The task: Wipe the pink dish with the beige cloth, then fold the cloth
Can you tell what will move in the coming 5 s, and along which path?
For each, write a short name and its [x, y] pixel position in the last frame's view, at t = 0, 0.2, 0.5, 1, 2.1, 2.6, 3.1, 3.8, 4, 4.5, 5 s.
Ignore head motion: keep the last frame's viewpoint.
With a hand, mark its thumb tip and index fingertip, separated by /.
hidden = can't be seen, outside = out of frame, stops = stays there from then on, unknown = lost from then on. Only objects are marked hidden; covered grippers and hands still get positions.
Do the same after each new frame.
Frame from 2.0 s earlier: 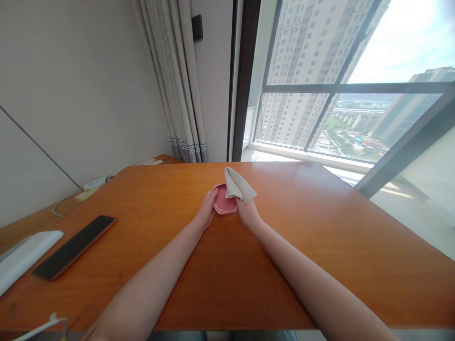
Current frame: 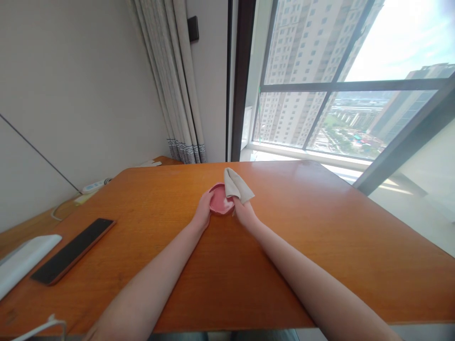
beige cloth: [237, 187] [240, 190] [236, 187] [240, 192] [243, 191] [238, 195] [234, 201] [241, 196] [243, 194] stops
left hand: [215, 191]/[217, 189] [217, 192]/[216, 188] [217, 192]/[219, 189] [212, 189]/[217, 189] [221, 192]/[216, 184] [211, 187]/[215, 186] [205, 186]/[212, 185] [217, 189]/[217, 183] stops
right hand: [231, 194]/[228, 188] [232, 194]/[232, 189] [230, 195]/[232, 182] [235, 189]/[234, 187] [239, 187]/[237, 185] [234, 190]/[232, 192] [231, 192]/[227, 194] [239, 188]/[235, 188] [241, 188]/[238, 189] stops

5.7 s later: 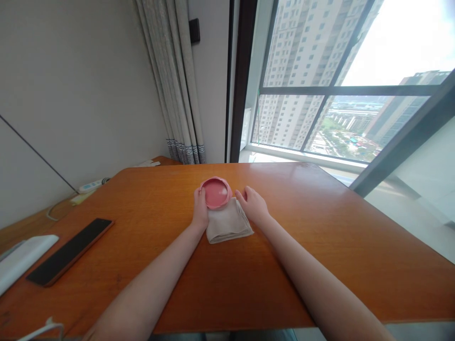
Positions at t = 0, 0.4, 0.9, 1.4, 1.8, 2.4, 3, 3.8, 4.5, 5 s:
pink dish: [215, 193] [253, 187] [289, 190] [292, 193] stops
beige cloth: [228, 222] [228, 222] [228, 222] [227, 220] [218, 206] [222, 205] [221, 204] [228, 211] [229, 211] [225, 206]
left hand: [202, 188]/[206, 188] [230, 203]/[232, 199] [241, 229]/[238, 221] [243, 229]/[237, 231] [205, 189]/[207, 197] [226, 206]/[227, 202] [211, 202]/[210, 196] [228, 214]/[225, 198] [228, 216]/[227, 200] [207, 201]/[199, 201]
right hand: [234, 192]/[237, 197] [263, 180]/[259, 178] [302, 186]/[298, 186] unknown

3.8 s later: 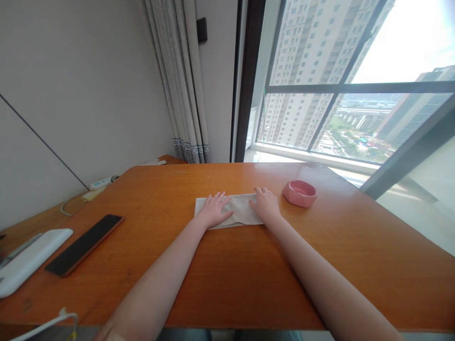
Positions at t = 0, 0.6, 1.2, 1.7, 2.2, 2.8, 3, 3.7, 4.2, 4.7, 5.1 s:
beige cloth: [234, 210] [235, 210] [231, 205] [224, 200] [222, 199] [228, 200] [227, 202] [228, 201] [255, 213] [322, 231] [333, 233]
left hand: [233, 213]/[230, 197] [234, 215]/[233, 199] [213, 200]/[205, 200] [197, 193]/[191, 187] [197, 190]/[197, 181] [224, 204]/[232, 197] [223, 204]/[229, 198] [230, 201]/[232, 193] [224, 204]/[224, 197] stops
right hand: [250, 200]/[252, 193] [236, 203]/[235, 193] [247, 199]/[258, 191] [243, 198]/[246, 192] [237, 205]/[241, 194] [235, 206]/[238, 196] [236, 206]/[239, 197] [246, 194]/[239, 186] [259, 222]/[256, 217] [329, 226]/[322, 223] [228, 203]/[229, 193]

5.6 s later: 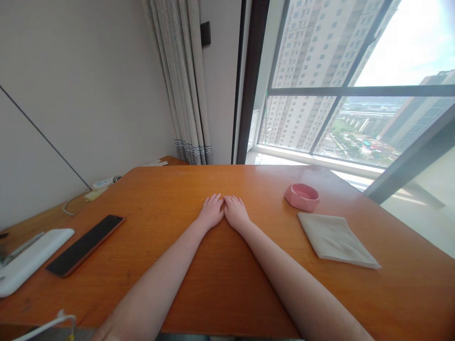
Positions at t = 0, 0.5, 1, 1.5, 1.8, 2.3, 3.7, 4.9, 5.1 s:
pink dish: [301, 197] [301, 197] [301, 197] [301, 196] [297, 196] [240, 204] [156, 196] [161, 197] [161, 197]
beige cloth: [335, 239] [335, 239] [335, 239] [335, 239] [335, 239] [335, 239] hidden [142, 232] [139, 234]
left hand: [224, 207]/[225, 199] [224, 207]/[225, 199] [225, 207]/[224, 199] [225, 208]/[224, 199] [225, 208]/[224, 199] [245, 222]/[244, 215] [186, 195]/[182, 187] [150, 234]/[147, 236] [178, 226]/[178, 227]
right hand: [226, 205]/[222, 198] [226, 205]/[221, 198] [226, 206]/[221, 198] [294, 199]/[304, 194] [293, 201]/[298, 199] [242, 218]/[244, 214] unknown

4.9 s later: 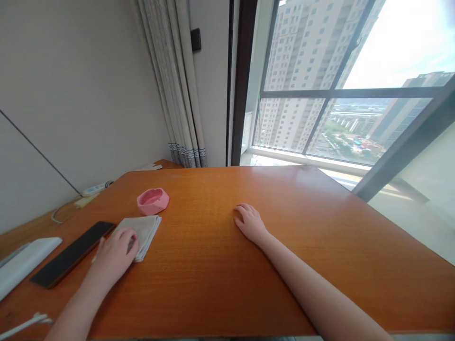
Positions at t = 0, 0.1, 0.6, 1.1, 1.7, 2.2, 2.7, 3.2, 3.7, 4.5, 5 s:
pink dish: [153, 201] [153, 201] [153, 201] [153, 201] [153, 201] [154, 199] [163, 195] [225, 204] [227, 207] [227, 207] [225, 203]
beige cloth: [132, 238] [127, 240] [127, 240] [127, 240] [127, 240] [127, 240] [127, 240] [127, 240] [133, 238] [176, 207] [227, 202]
left hand: [141, 239]/[139, 241] [170, 230]/[170, 230] [226, 207]/[227, 200] [227, 209]/[225, 199] [220, 202]/[220, 197] [166, 199]/[159, 199] [178, 200]/[172, 202] [236, 222]/[231, 218] [134, 216]/[138, 214] [171, 201]/[176, 201] [217, 195]/[217, 192]
right hand: [237, 217]/[233, 211] [236, 213]/[233, 208] [232, 206]/[230, 202] [229, 209]/[224, 199] [230, 209]/[223, 202] [231, 209]/[223, 203] [229, 207]/[224, 200] [234, 197]/[230, 191] [237, 198]/[231, 192] [238, 192]/[230, 191] [233, 192]/[230, 187]

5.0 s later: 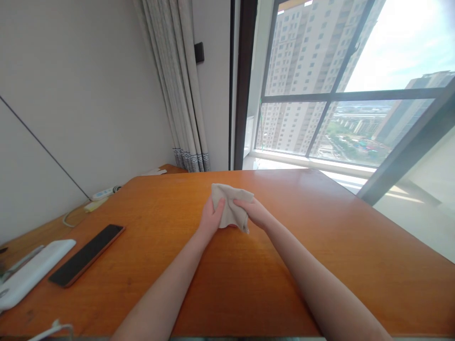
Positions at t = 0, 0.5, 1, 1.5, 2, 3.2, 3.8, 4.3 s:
pink dish: [230, 206] [228, 203] [226, 199] [223, 200] [226, 200] [224, 201] [223, 200] [223, 205]
beige cloth: [232, 206] [235, 207] [231, 205] [233, 211] [235, 212] [229, 217] [228, 214] [223, 227]
left hand: [222, 198]/[221, 195] [218, 206]/[223, 203] [221, 203]/[214, 196] [224, 205]/[213, 190] [225, 207]/[221, 193] stops
right hand: [237, 196]/[234, 191] [226, 220]/[227, 219] [227, 217]/[225, 215] [228, 214]/[228, 216] [229, 213]/[227, 215] [226, 214]/[226, 217] [226, 214]/[223, 213] [221, 221]/[218, 218]

